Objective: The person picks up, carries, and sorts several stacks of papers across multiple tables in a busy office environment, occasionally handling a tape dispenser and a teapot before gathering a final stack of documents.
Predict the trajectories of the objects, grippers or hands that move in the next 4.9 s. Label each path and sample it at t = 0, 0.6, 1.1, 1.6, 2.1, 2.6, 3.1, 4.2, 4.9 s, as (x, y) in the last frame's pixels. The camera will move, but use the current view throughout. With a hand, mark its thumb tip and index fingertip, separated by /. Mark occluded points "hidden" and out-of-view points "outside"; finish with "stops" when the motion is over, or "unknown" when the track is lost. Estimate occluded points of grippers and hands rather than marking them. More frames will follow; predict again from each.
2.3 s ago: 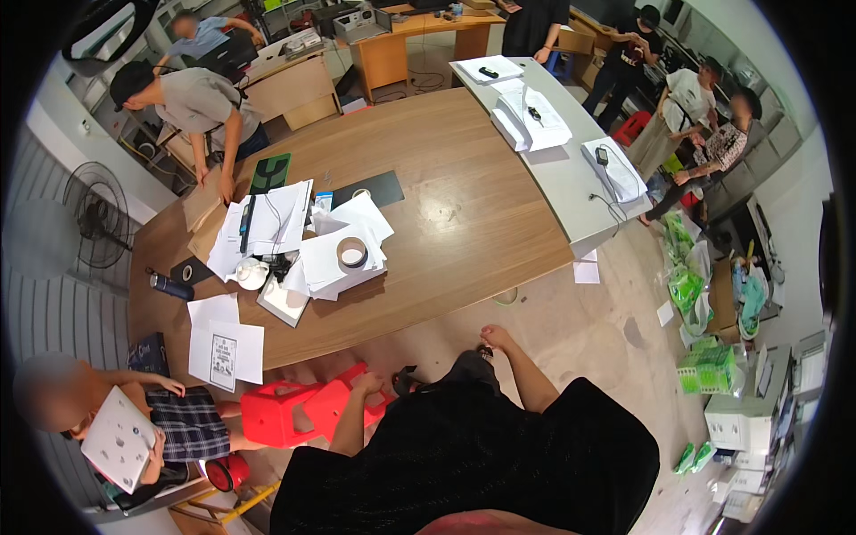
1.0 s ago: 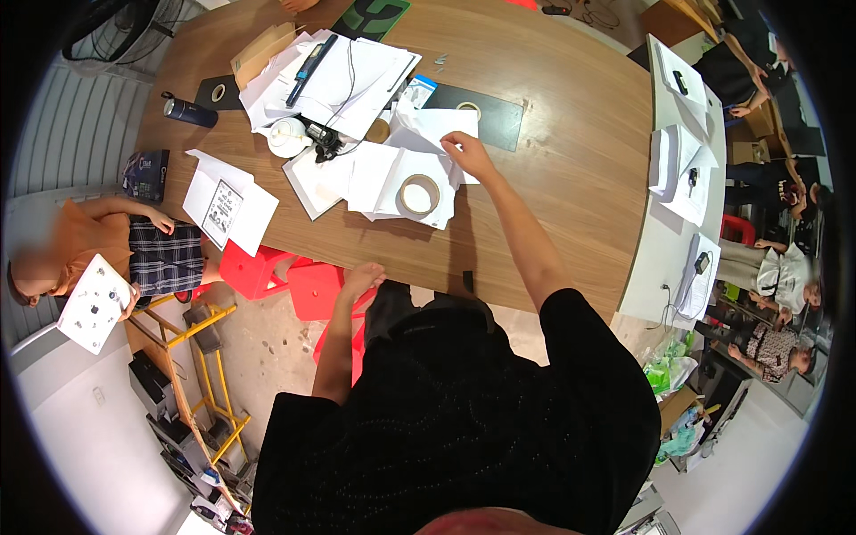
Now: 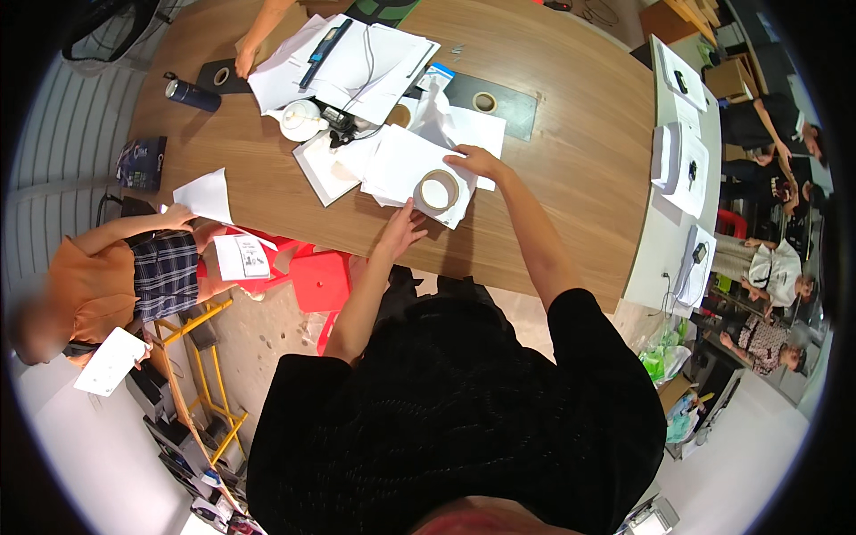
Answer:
thick stack of white paper: (417, 178) (413, 191) (419, 195) (418, 208) (423, 214) (419, 217) (416, 217) (415, 217) (408, 217)
roll of blue tape: (436, 191) (424, 210) (425, 206) (411, 218) (409, 223) (407, 224) (403, 225) (399, 228) (391, 228)
left hand: (410, 199)/(417, 201) (400, 207)/(406, 205) (403, 206)/(406, 202) (393, 204)/(405, 207) (384, 207)/(400, 213) (376, 209)/(391, 215) (371, 210)/(387, 217) (374, 208)/(391, 214) (368, 211)/(384, 216)
right hand: (446, 160)/(453, 152) (452, 175)/(454, 180) (443, 177)/(453, 179) (444, 176)/(443, 198) (434, 187)/(445, 205) (428, 189)/(441, 204) (421, 194)/(437, 205) (446, 201)/(444, 204) (439, 196)/(435, 201)

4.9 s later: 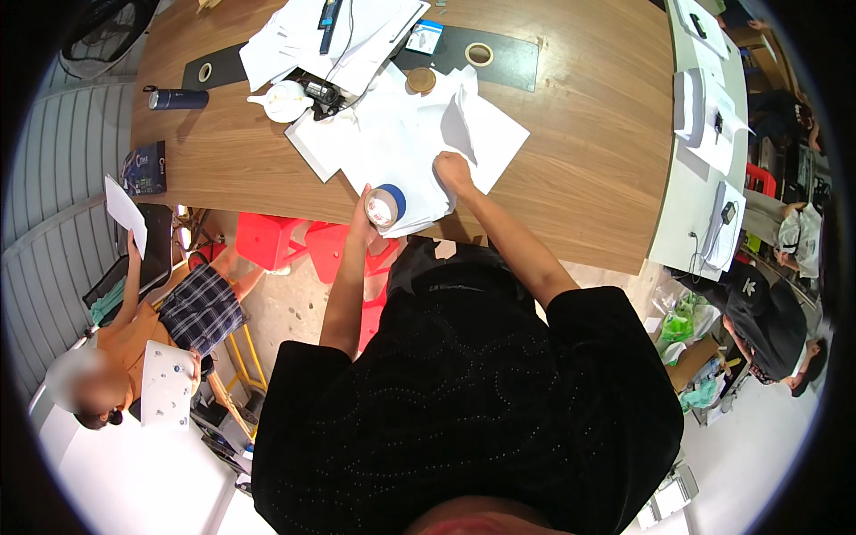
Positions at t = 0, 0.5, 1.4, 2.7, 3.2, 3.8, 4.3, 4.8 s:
thick stack of white paper: (405, 189) (404, 195) (483, 230) (641, 368) (686, 349) (707, 348) (719, 335) (733, 304)
roll of blue tape: (384, 206) (389, 205) (459, 251) (629, 370) (676, 353) (698, 357) (711, 346) (725, 317)
left hand: (367, 184)/(386, 186) (370, 194)/(382, 187) (467, 228)/(462, 206) (654, 364)/(651, 339) (698, 351)/(693, 332) (714, 348)/(709, 334) (721, 339)/(712, 330) (734, 311)/(722, 301)
right hand: (440, 159)/(438, 164) (421, 147)/(421, 156) (516, 243)/(499, 222) unknown

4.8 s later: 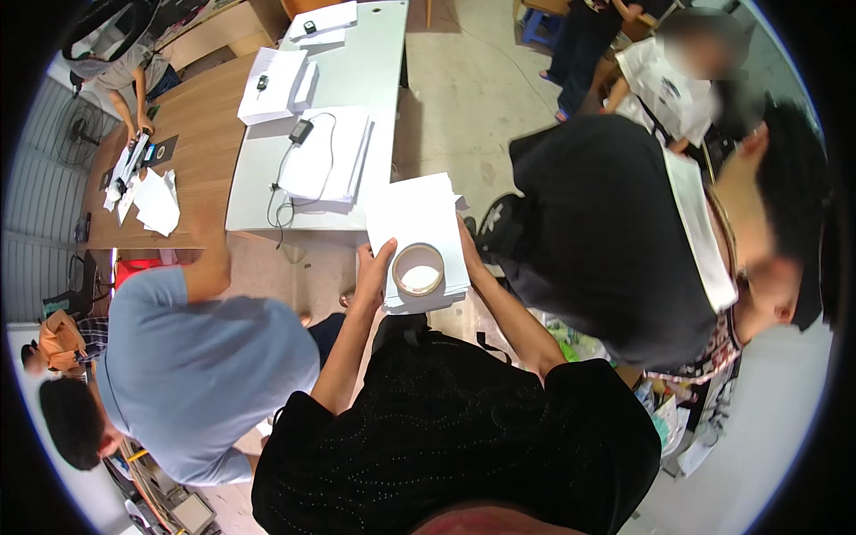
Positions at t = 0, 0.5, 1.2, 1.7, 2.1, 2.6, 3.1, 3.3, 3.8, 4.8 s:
thick stack of white paper: (419, 239) (376, 93) (444, 12) outside outside outside outside outside outside outside
roll of blue tape: (417, 270) (377, 97) (446, 4) outside outside outside outside outside outside outside
left hand: (391, 240)/(382, 244) (358, 104)/(342, 120) (430, 26)/(423, 43) outside/(436, 2) outside outside outside outside outside (426, 22)/(433, 28)
right hand: (455, 218)/(445, 208) (405, 83)/(390, 92) (465, 21)/(455, 30) outside outside outside outside outside outside outside

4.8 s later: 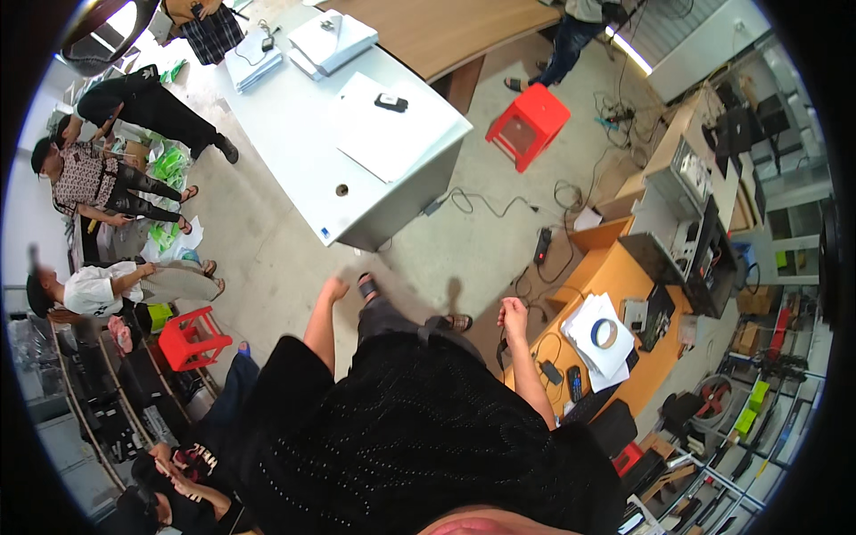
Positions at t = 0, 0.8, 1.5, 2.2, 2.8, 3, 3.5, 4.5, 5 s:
crumpled white paper sheets: outside outside outside outside outside outside outside outside (341, 9)
left hand: (351, 285)/(343, 287) (261, 281)/(262, 282) (253, 212)/(256, 213) (230, 155)/(232, 159) (190, 142)/(193, 146) (199, 114)/(201, 117) (221, 47)/(223, 48) outside outside
right hand: (506, 299)/(502, 302) (351, 247)/(352, 256) (280, 186)/(281, 192) (246, 104)/(246, 112) (198, 80)/(198, 86) (206, 68)/(208, 73) (241, 20)/(244, 22) (332, 2)/(334, 6) (338, 13)/(341, 20)

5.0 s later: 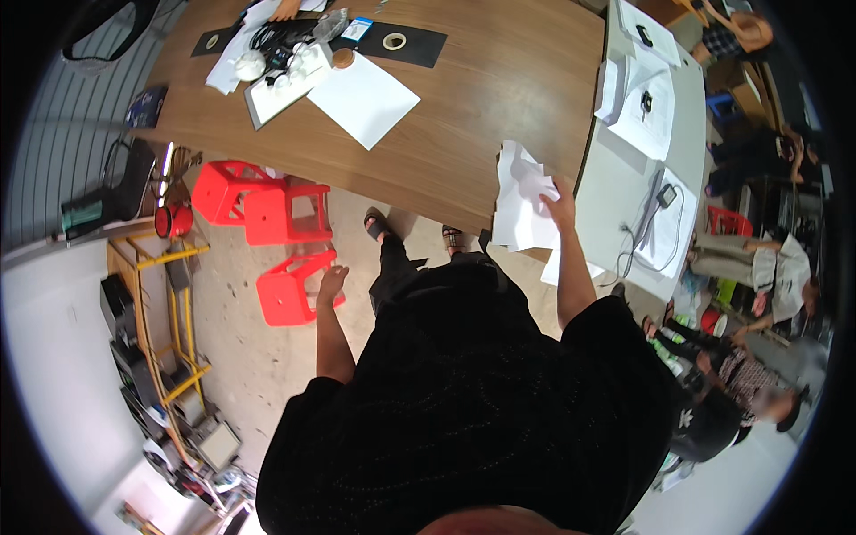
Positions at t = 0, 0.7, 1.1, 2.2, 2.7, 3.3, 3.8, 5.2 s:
crumpled white paper sheets: (526, 201) (409, 115) (389, 109) (381, 154) (351, 123) (255, 63) (250, 67) (245, 86)
flat white paper sheet: (364, 99) (364, 99) (364, 99) (347, 141) (314, 115) hidden hidden hidden
small pile of white papers: (230, 64) (230, 64) (230, 64) (230, 64) (230, 64) (230, 64) (261, 35) (238, 51)
white ceramic teapot: (250, 66) (250, 66) (250, 66) (250, 66) (256, 61) (209, 114) stops
left hand: (345, 266)/(341, 265) (313, 163)/(318, 164) (294, 182)/(299, 182) (283, 58)/(297, 64) (279, 72)/(282, 78) (226, 134)/(230, 140) (223, 142)/(228, 151) (224, 141)/(227, 149)
right hand: (541, 195)/(557, 175) (415, 98)/(420, 91) (389, 88)/(393, 79) (400, 139)/(409, 138) (365, 108)/(374, 105) (264, 53)/(272, 54) (267, 64)/(271, 61) (258, 58)/(262, 49)

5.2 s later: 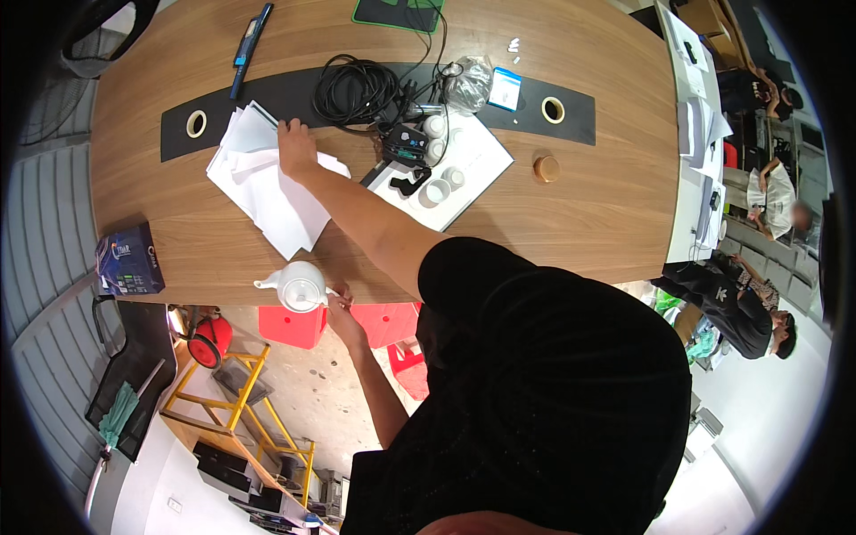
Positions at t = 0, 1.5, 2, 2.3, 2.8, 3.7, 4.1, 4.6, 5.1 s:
crumpled white paper sheets: (281, 191) (600, 360) (620, 369) (660, 333) (723, 267) (727, 196) (727, 143) (721, 40) outside
white ceramic teapot: (300, 286) (633, 269) (665, 321) (694, 308) (723, 236) (740, 149) (735, 96) (716, 42) outside
left hand: (330, 296)/(344, 305) (616, 289)/(608, 289) (660, 323)/(654, 321) (689, 312)/(683, 312) (718, 250)/(713, 249) (738, 162)/(735, 167) (737, 111)/(733, 115) (722, 56)/(720, 60) outside
right hand: (286, 142)/(284, 126) (593, 372)/(593, 364) (616, 373)/(614, 368) (656, 343)/(652, 339) (722, 281)/(725, 275) (732, 206)/(733, 205) (732, 153)/(730, 152) (728, 46)/(726, 43) outside

